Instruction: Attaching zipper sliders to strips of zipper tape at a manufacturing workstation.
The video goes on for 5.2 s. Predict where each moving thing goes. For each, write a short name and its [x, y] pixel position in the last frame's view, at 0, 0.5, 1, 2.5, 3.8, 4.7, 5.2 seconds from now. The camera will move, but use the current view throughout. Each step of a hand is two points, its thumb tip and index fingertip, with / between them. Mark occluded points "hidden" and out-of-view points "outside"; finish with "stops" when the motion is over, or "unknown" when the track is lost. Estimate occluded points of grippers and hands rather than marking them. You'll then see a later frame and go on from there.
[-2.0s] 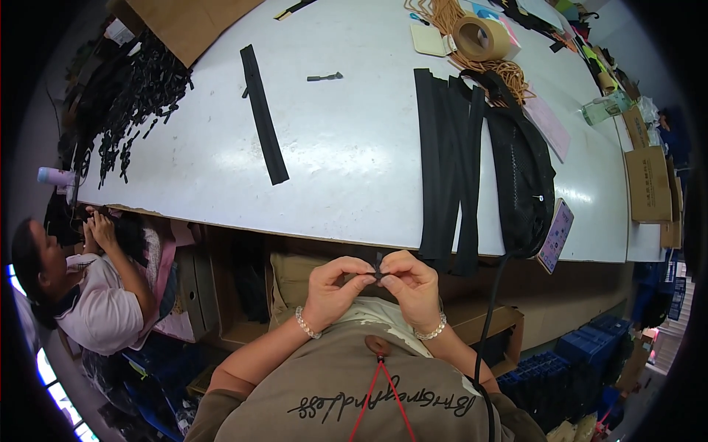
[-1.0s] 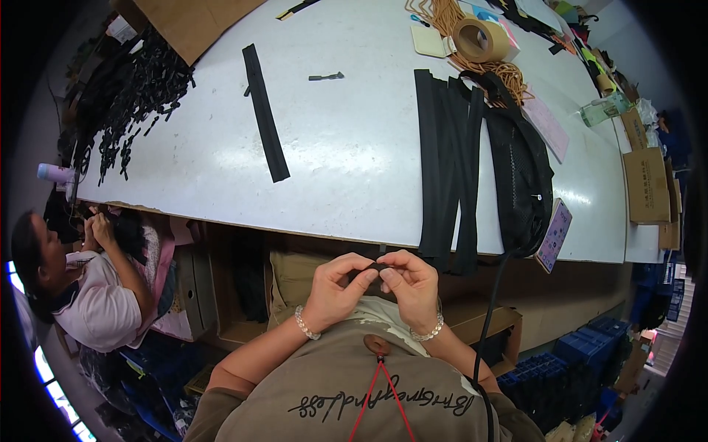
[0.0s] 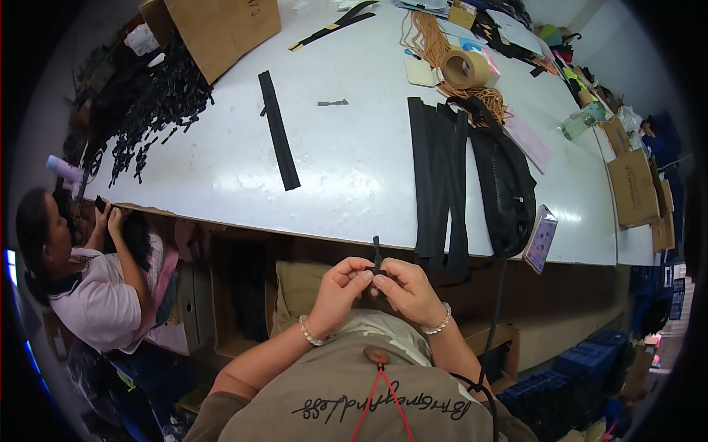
black zipper tape strip: [374, 273] [372, 277] [380, 292] [376, 279] stops
black zipper slider with pull tab: [377, 259] [372, 265] [381, 289] [374, 269] [380, 279] stops
left hand: [369, 274]/[375, 270] [367, 274]/[376, 268] [374, 298]/[373, 295] [371, 285]/[371, 282] [373, 284]/[373, 281] [366, 286]/[365, 280] [367, 283]/[370, 274]
right hand: [379, 281]/[379, 285] [372, 286]/[375, 294] [386, 301]/[389, 300] [376, 289]/[376, 276] [376, 287]/[380, 276] [375, 292]/[382, 274] [386, 284]/[385, 281]

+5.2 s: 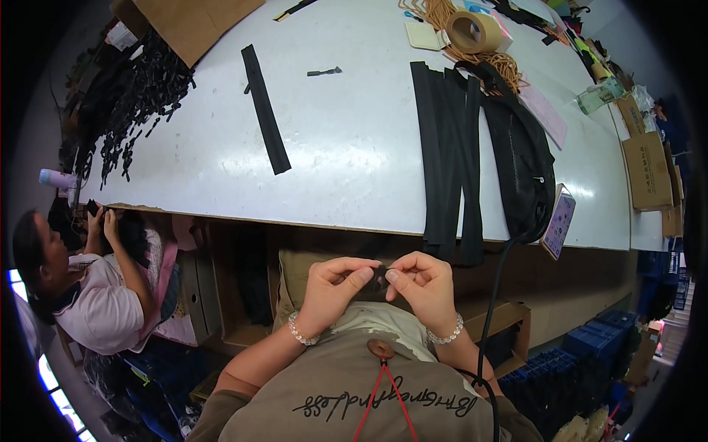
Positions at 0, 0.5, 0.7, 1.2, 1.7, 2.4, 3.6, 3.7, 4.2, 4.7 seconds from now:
black zipper tape strip: [378, 271] [377, 251] [377, 242] [377, 243] [378, 245] [376, 262] [378, 266] [379, 266] [385, 267] [376, 269]
black zipper slider with pull tab: [379, 273] [378, 251] [378, 241] [377, 242] [378, 245] [378, 268] [380, 285] stops
left hand: [371, 275]/[375, 265] [372, 256]/[373, 253] [371, 246]/[373, 244] [370, 243]/[372, 241] [371, 241]/[375, 240] [371, 275]/[371, 267] [375, 289]/[380, 279] [376, 291]/[380, 281] [377, 290]/[382, 281] [373, 296]/[369, 285]
right hand: [392, 276]/[391, 273] [387, 254]/[386, 255] [388, 244]/[386, 245] [387, 242]/[385, 243] [388, 242]/[386, 243] [387, 270]/[388, 265] [386, 292]/[390, 289] [388, 293]/[392, 291] [383, 297]/[390, 298] [388, 294]/[387, 285]

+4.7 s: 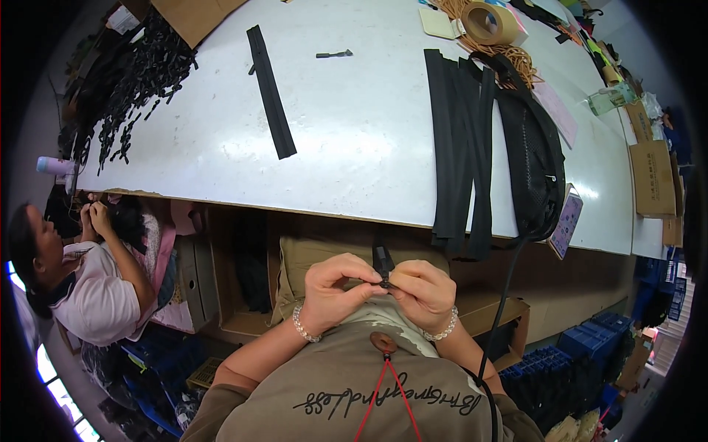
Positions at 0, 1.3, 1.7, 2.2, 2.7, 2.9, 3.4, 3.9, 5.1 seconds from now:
black zipper tape strip: [383, 261] [386, 254] [384, 241] [383, 243] [386, 245] [386, 247] [387, 252] [382, 241] [382, 258]
black zipper slider with pull tab: [385, 283] [384, 256] [385, 236] [383, 241] [385, 248] [384, 246] [386, 251] [381, 243] [385, 241]
left hand: [378, 289]/[375, 278] [375, 257]/[379, 250] [376, 236]/[377, 236] [376, 237]/[377, 237] [375, 233]/[379, 234] [375, 244]/[376, 240] [378, 259]/[378, 253] [375, 232]/[379, 234] [386, 232]/[387, 239]
right hand: [394, 287]/[394, 278] [388, 264]/[392, 261] [392, 242]/[391, 239] [392, 239]/[392, 238] [397, 234]/[397, 236] [395, 247]/[395, 242] [397, 259]/[398, 253] [393, 233]/[392, 235] [387, 248]/[376, 245]

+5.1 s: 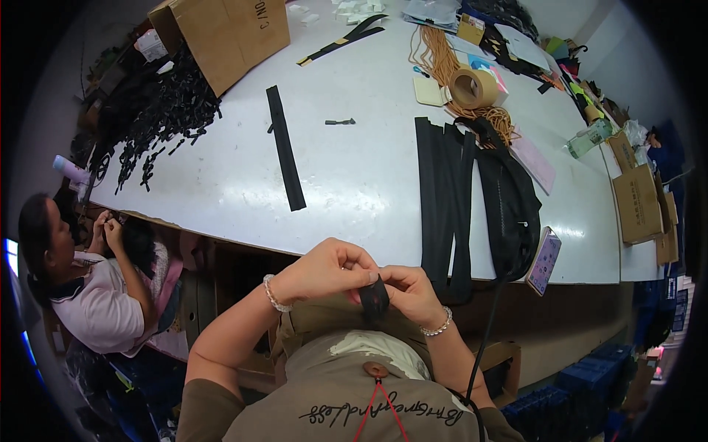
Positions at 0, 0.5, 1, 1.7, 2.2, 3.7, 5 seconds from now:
black zipper tape strip: [374, 299] [377, 296] [371, 292] [379, 275] [370, 261] [290, 150] [290, 150]
black zipper slider with pull tab: [377, 287] [380, 310] [385, 320] [378, 279] [374, 268] [303, 126] [303, 126]
left hand: [377, 273]/[377, 280] [382, 261]/[379, 275] [351, 236]/[357, 249] [383, 253]/[386, 264] [369, 217]/[379, 235] [265, 139]/[259, 126] [270, 127]/[267, 128]
right hand: [377, 287]/[369, 285] [380, 285]/[371, 284] [379, 310]/[375, 310] [383, 284]/[373, 287] [378, 277]/[370, 279] [429, 243]/[431, 230] [428, 229]/[438, 208]

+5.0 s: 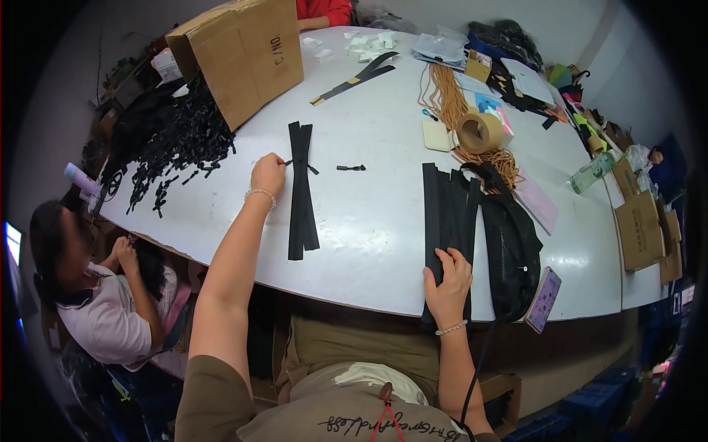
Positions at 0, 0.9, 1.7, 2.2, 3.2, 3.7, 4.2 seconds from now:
black zipper tape strip: hidden hidden [443, 257] [442, 276] [427, 319] [417, 320] [415, 324]
left hand: [282, 165]/[279, 166] [302, 160]/[295, 145] [383, 279]/[389, 266] outside outside outside outside
right hand: [431, 273]/[442, 253] [425, 256]/[439, 244] [442, 262]/[454, 245] [452, 273]/[449, 264] [428, 316]/[419, 307] [416, 325]/[406, 318] [415, 328]/[405, 322]

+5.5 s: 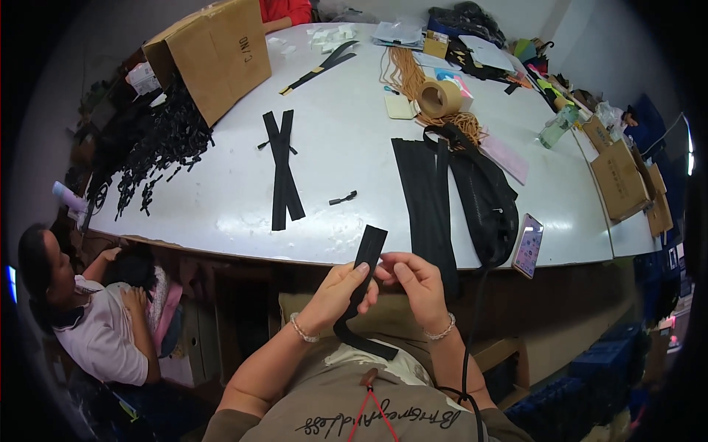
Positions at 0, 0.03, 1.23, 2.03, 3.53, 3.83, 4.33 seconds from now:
black zipper tape strip: [354, 298] [356, 297] [378, 280] [356, 244] [360, 296] [360, 307] [364, 313]
left hand: [364, 263]/[385, 278] [366, 264]/[387, 279] [375, 287]/[387, 283] [365, 234]/[369, 213] [372, 262]/[389, 283] [374, 269]/[390, 292] [375, 275]/[395, 296]
right hand: [394, 271]/[380, 263] [396, 265]/[382, 258] [438, 215]/[432, 220] [356, 307]/[359, 316] [399, 262]/[385, 263] [389, 251]/[382, 258] [384, 257]/[382, 267]

